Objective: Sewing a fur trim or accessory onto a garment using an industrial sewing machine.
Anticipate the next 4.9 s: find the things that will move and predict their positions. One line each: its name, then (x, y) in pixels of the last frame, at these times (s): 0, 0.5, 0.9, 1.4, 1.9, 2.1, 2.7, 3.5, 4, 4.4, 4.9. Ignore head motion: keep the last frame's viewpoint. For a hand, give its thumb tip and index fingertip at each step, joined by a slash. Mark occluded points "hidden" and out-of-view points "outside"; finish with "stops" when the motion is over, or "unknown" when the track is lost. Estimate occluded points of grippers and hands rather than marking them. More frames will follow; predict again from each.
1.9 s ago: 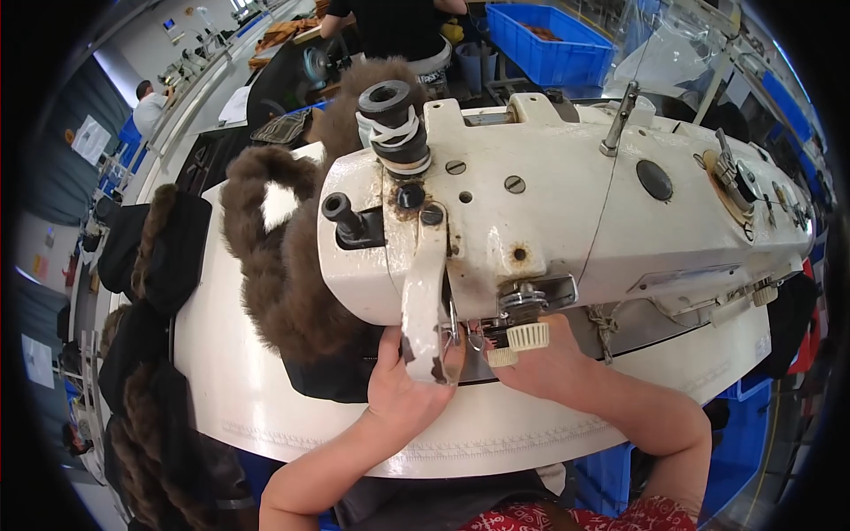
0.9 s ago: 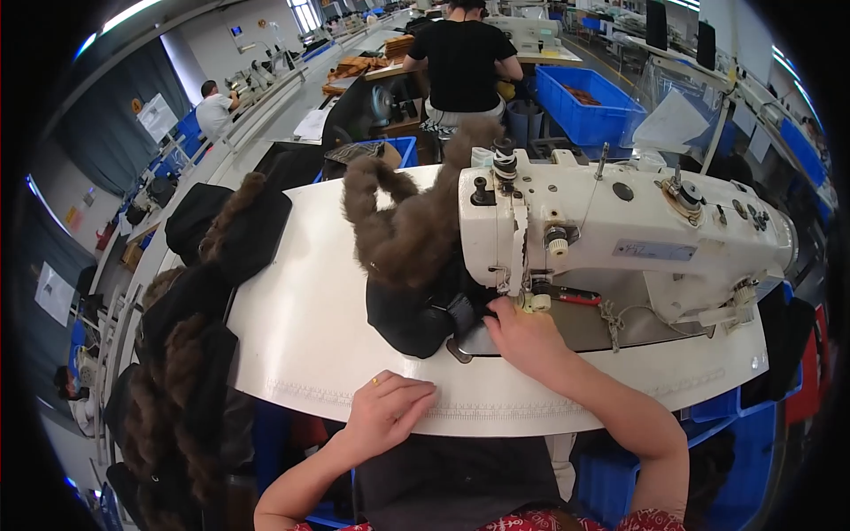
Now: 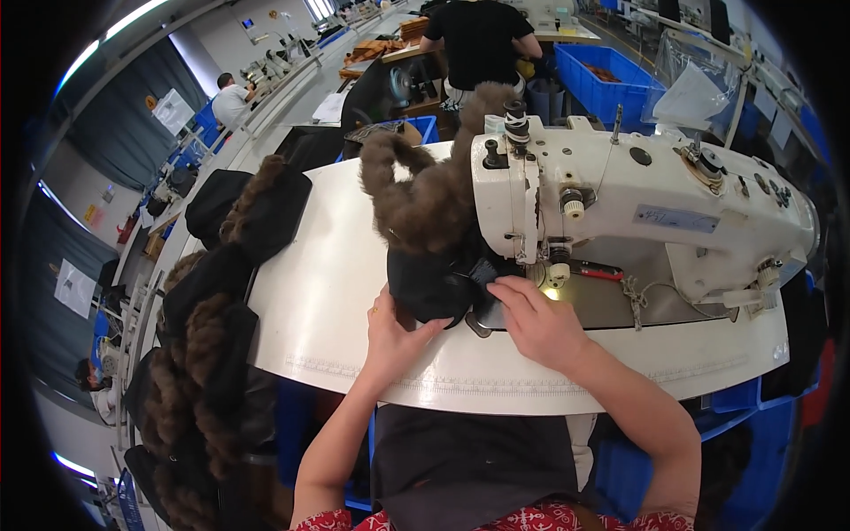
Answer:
black hat with brown fur trim: (436, 223) (450, 229) (453, 225) (434, 242) (412, 236) (422, 244) (417, 245) (410, 234) (403, 235) (408, 238) (378, 227)
left hand: (448, 322)/(413, 279) (457, 320)/(418, 271) (476, 274)/(418, 245) (450, 294)/(427, 264) (426, 288)/(409, 267) (422, 322)/(376, 300) (436, 329)/(438, 321) (406, 283)/(437, 265) (412, 282)/(441, 268) (458, 348)/(476, 339) (464, 327)/(464, 309)
right hand: (507, 311)/(500, 287) (474, 307)/(499, 288) (463, 354)/(484, 304) (457, 351)/(472, 315) (437, 357)/(449, 312) (436, 359)/(452, 317) (455, 349)/(464, 321) (494, 325)/(494, 295) (472, 330)/(477, 312) (481, 331)/(478, 313) (522, 333)/(519, 323)

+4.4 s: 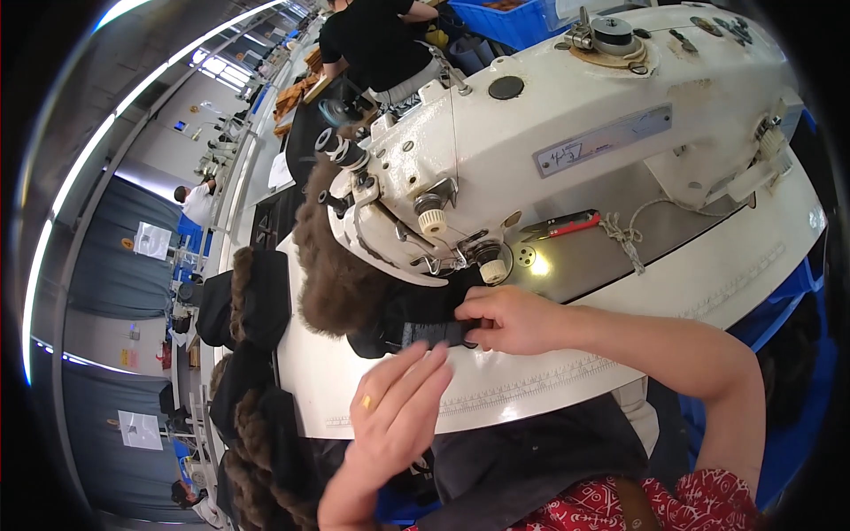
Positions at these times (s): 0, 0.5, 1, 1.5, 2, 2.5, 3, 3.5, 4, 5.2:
black hat with brown fur trim: (359, 289) (318, 301) (320, 320) (335, 322) (338, 315) (333, 308) (338, 299) (349, 282) (362, 308) (369, 307)
left hand: (437, 380)/(445, 370) (444, 351)/(435, 336) (466, 327)/(440, 319) (465, 320)/(465, 316) (452, 326)/(459, 301) (472, 317)/(460, 312) (460, 304)/(453, 303) (475, 328)/(474, 308) (504, 346)/(497, 319) (513, 345)/(510, 321)
right hand: (470, 343)/(462, 324) (509, 329)/(504, 319) (515, 343)/(490, 339) (519, 360)/(492, 359) (516, 356)/(495, 347) (518, 380)/(490, 368) (506, 353)/(483, 317) (491, 366)/(480, 327) (533, 297)/(540, 293) (540, 299)/(536, 296)

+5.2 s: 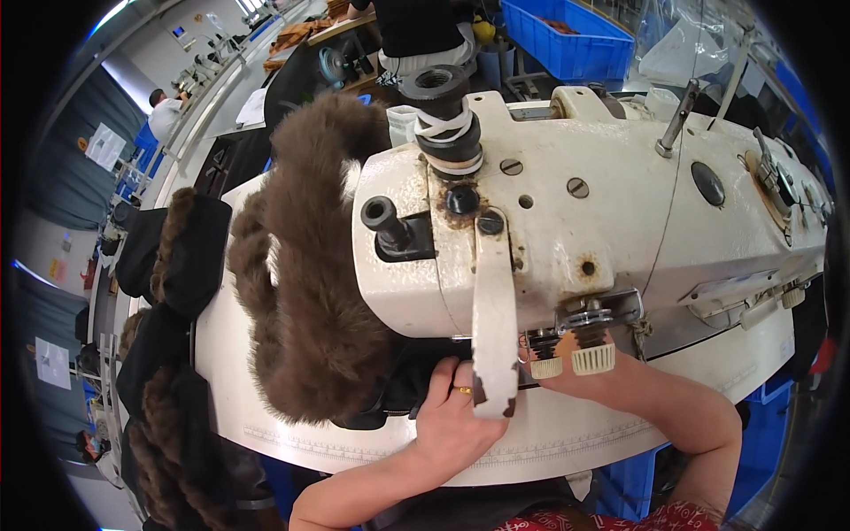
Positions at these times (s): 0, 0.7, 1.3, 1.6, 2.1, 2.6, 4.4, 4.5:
black hat with brown fur trim: (332, 308) (318, 300) (296, 319) (288, 321) (279, 331) (278, 318) (309, 304) (312, 299)
left hand: (490, 395)/(495, 371) (481, 374)/(481, 358) (448, 368)/(454, 351) (398, 403)/(401, 396) (414, 384)/(411, 377) (401, 366)/(406, 362) (446, 387)/(439, 373) (440, 384)/(433, 368)
right hand: (532, 355)/(530, 351) (522, 352)/(530, 349) (481, 350)/(480, 335) (469, 348)/(479, 331) (467, 363)/(464, 348) (468, 353)/(472, 339) (441, 415)/(436, 390) (440, 426)/(435, 395)

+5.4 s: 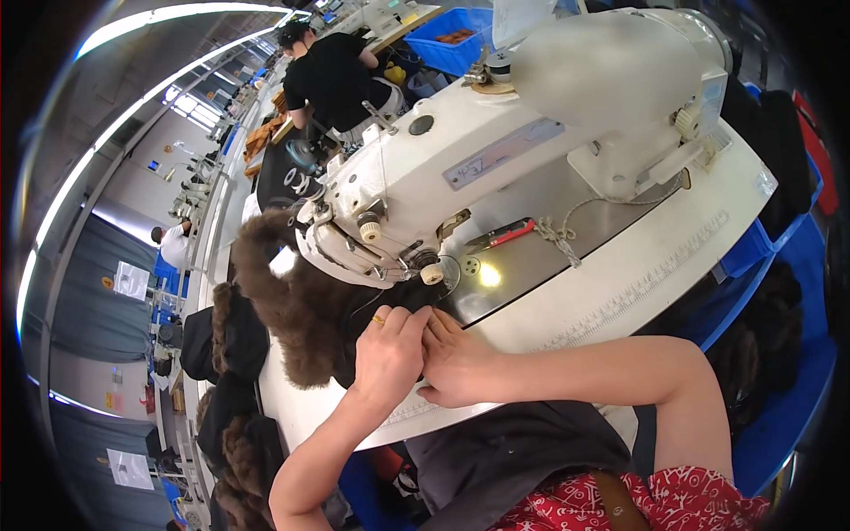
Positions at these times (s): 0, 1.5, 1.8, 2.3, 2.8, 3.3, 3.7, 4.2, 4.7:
black hat with brown fur trim: (329, 305) (340, 318) (350, 312) (347, 311) (343, 309) (347, 305) (357, 313) (359, 320) (356, 311)
left hand: (418, 336)/(424, 309) (465, 350)/(460, 326) (473, 353)/(467, 328) (472, 352)/(470, 333) (458, 345)/(448, 320) (456, 348)/(446, 316) (472, 354)/(468, 327) (476, 360)/(471, 324) (470, 345)/(466, 318)
right hand: (429, 388)/(422, 339) (503, 396)/(497, 386) (489, 306)/(457, 301) (481, 316)/(450, 308) (474, 310)/(449, 304) (483, 312)/(463, 309) (499, 310)/(473, 308) (500, 303)/(478, 301) (497, 303)/(498, 299)

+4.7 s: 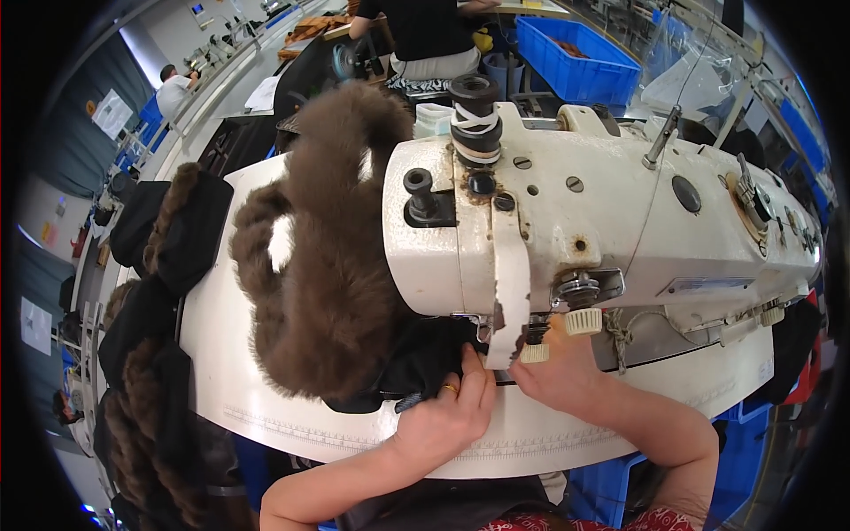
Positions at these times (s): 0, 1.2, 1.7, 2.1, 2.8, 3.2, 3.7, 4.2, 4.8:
black hat with brown fur trim: (345, 285) (323, 271) (289, 283) (291, 281) (291, 276) (291, 274) (287, 283) stops
left hand: (466, 390)/(476, 360) (430, 360)/(445, 344) (422, 370)/(403, 358) (420, 351)/(413, 341) (412, 350)/(413, 339) (415, 352)/(411, 341) (420, 353)/(415, 339) (416, 363)/(411, 347) (419, 357)/(417, 339)
right hand: (513, 356)/(517, 354) (471, 350)/(471, 334) (459, 346)/(455, 334) (467, 343)/(458, 332) (460, 347)/(458, 331) (463, 348)/(451, 330) (454, 341)/(454, 327) (459, 352)/(458, 333) (459, 386)/(443, 364)

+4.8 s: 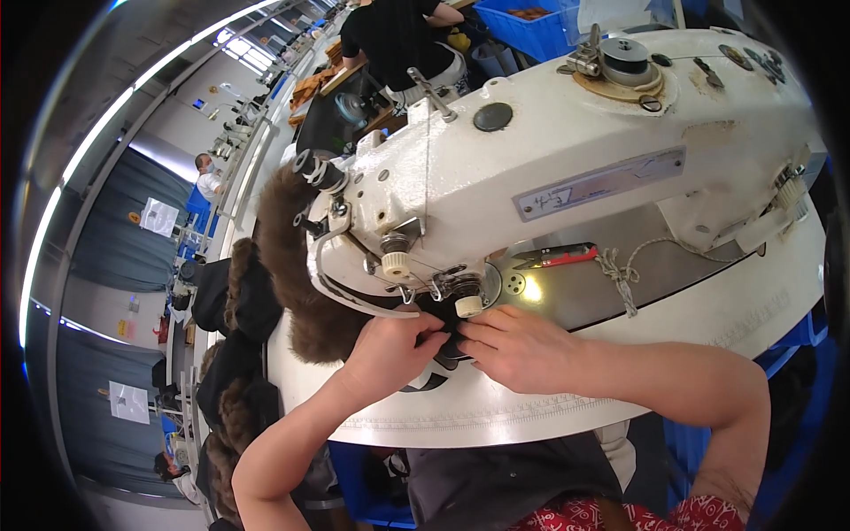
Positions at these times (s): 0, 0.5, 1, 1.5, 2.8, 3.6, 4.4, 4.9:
black hat with brown fur trim: (321, 305) (341, 297) (348, 308) (358, 310) (352, 294) (371, 299) stops
left hand: (443, 342)/(440, 327) (447, 355)/(452, 328) (474, 354)/(478, 336) (480, 372)/(483, 337) (475, 361)/(474, 335) (478, 362)/(477, 331) (484, 356)/(481, 329) (488, 346)/(483, 314)
right hand: (488, 362)/(468, 345) (483, 361)/(464, 336) (479, 400)/(479, 373) (505, 372)/(524, 359) (493, 340)/(488, 325) (517, 351)/(503, 332) (528, 352)/(524, 345) (519, 327)/(521, 318)

